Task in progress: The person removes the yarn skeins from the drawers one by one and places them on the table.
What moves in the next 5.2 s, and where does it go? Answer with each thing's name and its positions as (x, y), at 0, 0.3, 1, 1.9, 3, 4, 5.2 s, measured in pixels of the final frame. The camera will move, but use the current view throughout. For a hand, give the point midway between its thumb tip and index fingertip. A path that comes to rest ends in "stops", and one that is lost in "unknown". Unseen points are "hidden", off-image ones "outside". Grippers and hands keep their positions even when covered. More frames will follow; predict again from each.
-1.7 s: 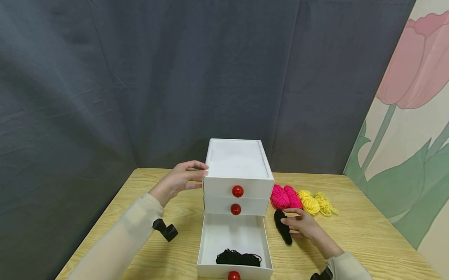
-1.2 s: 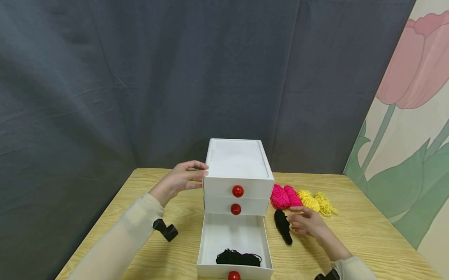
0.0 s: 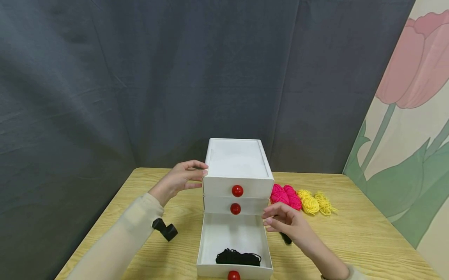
thick black yarn skein: (238, 258) (238, 258) (238, 258) (238, 259) (238, 257) (247, 241) (287, 232)
right hand: (271, 216) (259, 224) (242, 239) (239, 255) (240, 256) (249, 232) (291, 223)

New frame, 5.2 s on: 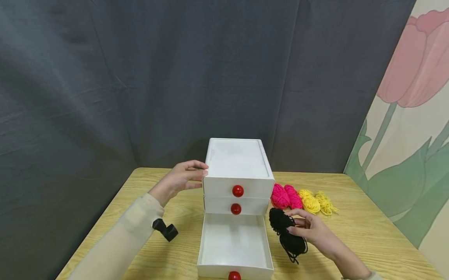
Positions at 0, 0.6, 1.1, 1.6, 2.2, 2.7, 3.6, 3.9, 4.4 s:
thick black yarn skein: (288, 233) (294, 225) (301, 222) (301, 223) (299, 226) stops
right hand: (292, 223) (300, 216) (304, 213) (305, 216) (304, 219) (303, 219) (305, 217) (306, 217) (309, 215)

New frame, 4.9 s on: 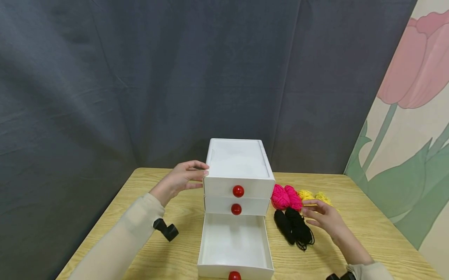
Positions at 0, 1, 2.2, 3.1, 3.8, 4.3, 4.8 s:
white drawer with red knob: (235, 247) (235, 247) (235, 247) (235, 247) (235, 246) (235, 240) (235, 236)
right hand: (306, 208) (279, 226) outside (234, 278) (241, 278) (239, 266) (239, 256)

